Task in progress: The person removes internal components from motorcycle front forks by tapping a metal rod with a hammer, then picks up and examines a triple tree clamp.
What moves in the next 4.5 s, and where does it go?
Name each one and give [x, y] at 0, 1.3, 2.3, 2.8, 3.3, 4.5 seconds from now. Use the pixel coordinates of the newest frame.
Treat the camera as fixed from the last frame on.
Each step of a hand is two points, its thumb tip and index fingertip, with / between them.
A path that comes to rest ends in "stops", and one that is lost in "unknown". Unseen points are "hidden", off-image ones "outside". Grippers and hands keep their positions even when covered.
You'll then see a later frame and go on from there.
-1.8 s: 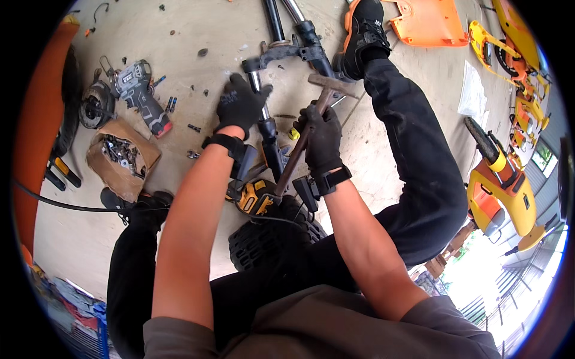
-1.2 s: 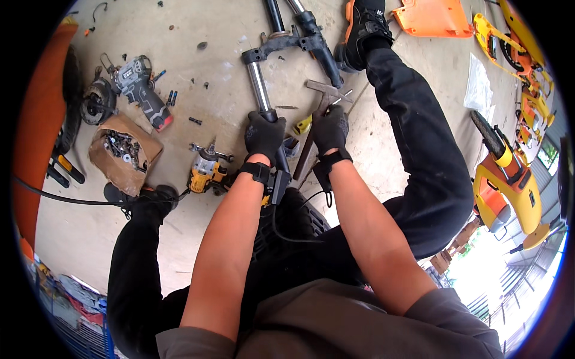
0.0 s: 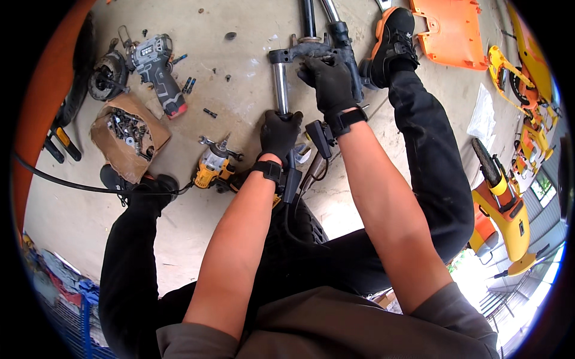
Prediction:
hammer with rusty metal handle: [316, 162] [316, 162] [326, 133] [363, 128] [321, 170] [332, 151]
fork leg with amber reflector: [284, 121] [269, 130] [263, 169] [235, 169] [226, 186] [231, 186]
black triple tree clamp with steering stem: [310, 48] [287, 44] [289, 60] [268, 66] [260, 86] [261, 86]
left hand: [300, 118]/[286, 119] [284, 111]/[286, 119] [288, 139]/[285, 136] [255, 140]/[255, 145] [245, 165]/[253, 161] [253, 171]/[249, 165]
right hand: [308, 58]/[311, 55] [259, 63]/[255, 70] [311, 123]/[315, 129] [332, 113]/[339, 111] [307, 143]/[324, 128] [310, 120]/[325, 103]

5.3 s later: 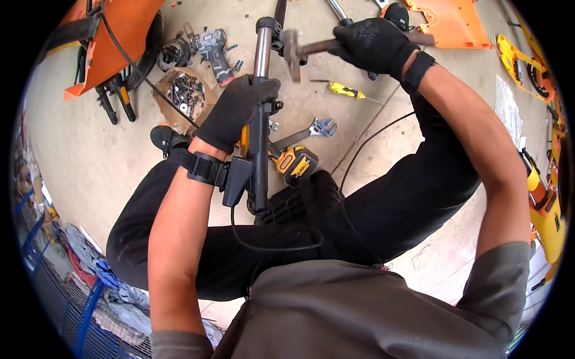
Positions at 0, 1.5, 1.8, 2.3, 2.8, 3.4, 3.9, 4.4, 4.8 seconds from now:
hammer with rusty metal handle: [340, 43] [318, 52] [317, 59] [318, 45] [320, 51] [334, 46] [313, 54] [307, 56] [309, 48]
fork leg with amber reflector: [259, 103] [260, 98] [263, 101] [264, 96] [262, 96] [264, 95] stops
black triple tree clamp with steering stem: [279, 36] [272, 28] [271, 31] [272, 28] [267, 26] [256, 20] [258, 24] stops
left hand: [276, 85]/[278, 95] [273, 89]/[281, 85] [277, 81]/[276, 91] [283, 74]/[278, 84] [275, 71]/[273, 79] [278, 74]/[271, 84] [284, 90]/[273, 95] stops
right hand: [337, 49]/[345, 41] [315, 58]/[325, 49] [314, 66]/[325, 56] [312, 52]/[321, 41] [316, 59]/[327, 48] [332, 54]/[342, 44] [311, 63]/[323, 54] [308, 57]/[321, 50] [306, 55]/[320, 49]

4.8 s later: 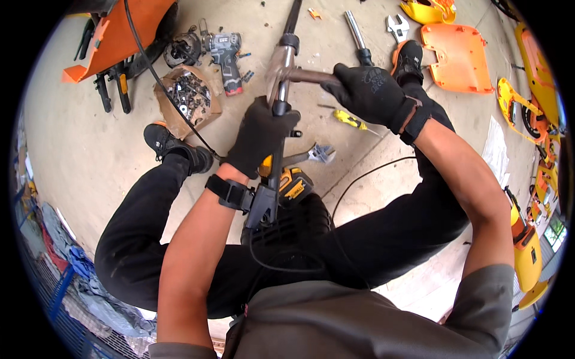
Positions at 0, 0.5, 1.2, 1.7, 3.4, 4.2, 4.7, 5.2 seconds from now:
hammer with rusty metal handle: [332, 79] [327, 83] [333, 70] [326, 78] [324, 90] [336, 77] [339, 80] [336, 76]
fork leg with amber reflector: [279, 121] [277, 125] [278, 117] [276, 112] [276, 109] [279, 107] [272, 108] [273, 105]
left hand: [295, 115]/[283, 116] [294, 115]/[282, 115] [294, 114]/[279, 112] [292, 109]/[275, 105] [294, 104]/[279, 102] [295, 104]/[279, 104] [287, 105]/[273, 104] [292, 104]/[279, 104]

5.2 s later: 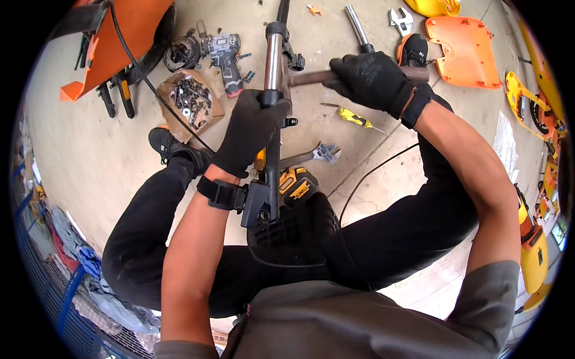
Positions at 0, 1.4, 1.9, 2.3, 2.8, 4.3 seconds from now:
hammer with rusty metal handle: [336, 75] [325, 68] [326, 68] [327, 83] [331, 62] [325, 71]
fork leg with amber reflector: [271, 109] [280, 116] [282, 121] [288, 122] [288, 115] [279, 117]
black triple tree clamp with steering stem: [282, 36] [268, 42] [269, 48] [271, 48] [276, 42] [277, 41]
left hand: [290, 108]/[278, 108] [296, 115]/[276, 113] [298, 119]/[269, 106] [303, 119]/[263, 104] [304, 114]/[263, 100] [293, 118]/[255, 104]
right hand: [332, 82]/[343, 72] [328, 76]/[343, 69] [322, 77]/[335, 70] [323, 79]/[336, 72] [324, 75]/[339, 69] [320, 81]/[334, 74]

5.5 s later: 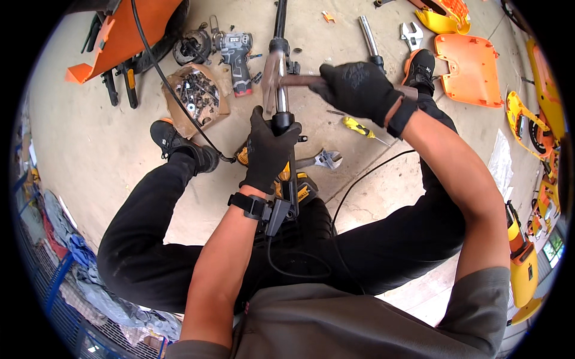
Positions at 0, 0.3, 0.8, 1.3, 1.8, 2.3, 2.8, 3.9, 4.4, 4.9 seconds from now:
hammer with rusty metal handle: [323, 82] [332, 72] [350, 88] [351, 107] stops
fork leg with amber reflector: [283, 124] [282, 123] [279, 124] [275, 126] [287, 144] [293, 127] [324, 160] [295, 137] [289, 144] [280, 151]
black triple tree clamp with steering stem: [280, 47] [276, 46] [278, 49] [278, 49] [309, 50] [318, 52] stops
small round dark fork cap: hidden hidden hidden hidden hidden hidden [358, 140] [267, 123] [255, 157] [248, 157]
left hand: [299, 126]/[274, 112] [297, 125]/[273, 113] [292, 127]/[281, 118] [289, 133]/[278, 119] [296, 152]/[292, 138] [306, 149]/[300, 118] [302, 165]/[312, 116] [267, 184]/[285, 106] [248, 179]/[259, 133] [230, 156]/[246, 125]
right hand: [319, 83]/[334, 79] [326, 74]/[342, 70] [343, 96]/[353, 100] [278, 70]/[286, 59] [319, 54]/[324, 50] [322, 102]/[313, 70] [286, 255]/[291, 195] [293, 158]/[303, 130] [297, 150]/[303, 131] [295, 153]/[301, 137]

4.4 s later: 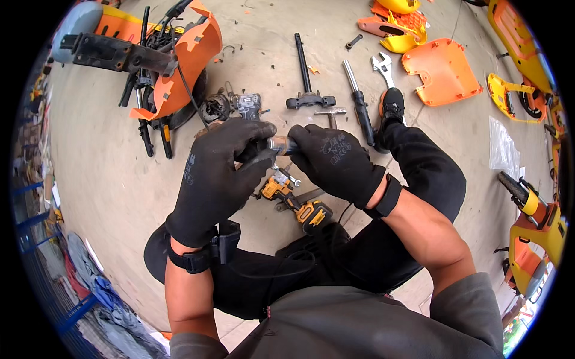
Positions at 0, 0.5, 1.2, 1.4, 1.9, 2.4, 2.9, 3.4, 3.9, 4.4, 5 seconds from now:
fork leg with amber reflector: [289, 144] [287, 156] [302, 155] [302, 154] [304, 152] [309, 151] [313, 146] [315, 137] [344, 112] [374, 95] [372, 105]
small round dark fork cap: [270, 144] [268, 156] [268, 141] [269, 141] [270, 142] [272, 150] [276, 153] [275, 152] hidden hidden [313, 139]
left hand: [268, 156]/[271, 132] [258, 155]/[265, 139] [254, 147]/[270, 126] [257, 147]/[270, 124] [262, 152]/[272, 125] [267, 159]/[279, 132] [271, 156]/[284, 142] [274, 154]/[282, 142] [271, 144]/[274, 138] [298, 139]/[298, 137] [318, 142]/[311, 137]
right hand: [298, 155]/[299, 142] [299, 162]/[300, 150] [299, 161]/[290, 144] [300, 160]/[291, 145] [304, 161]/[293, 142] [300, 159]/[290, 138] [295, 158]/[292, 141] [301, 149]/[302, 134] [367, 72]/[359, 73] [381, 80]/[383, 71] [388, 80]/[386, 81]

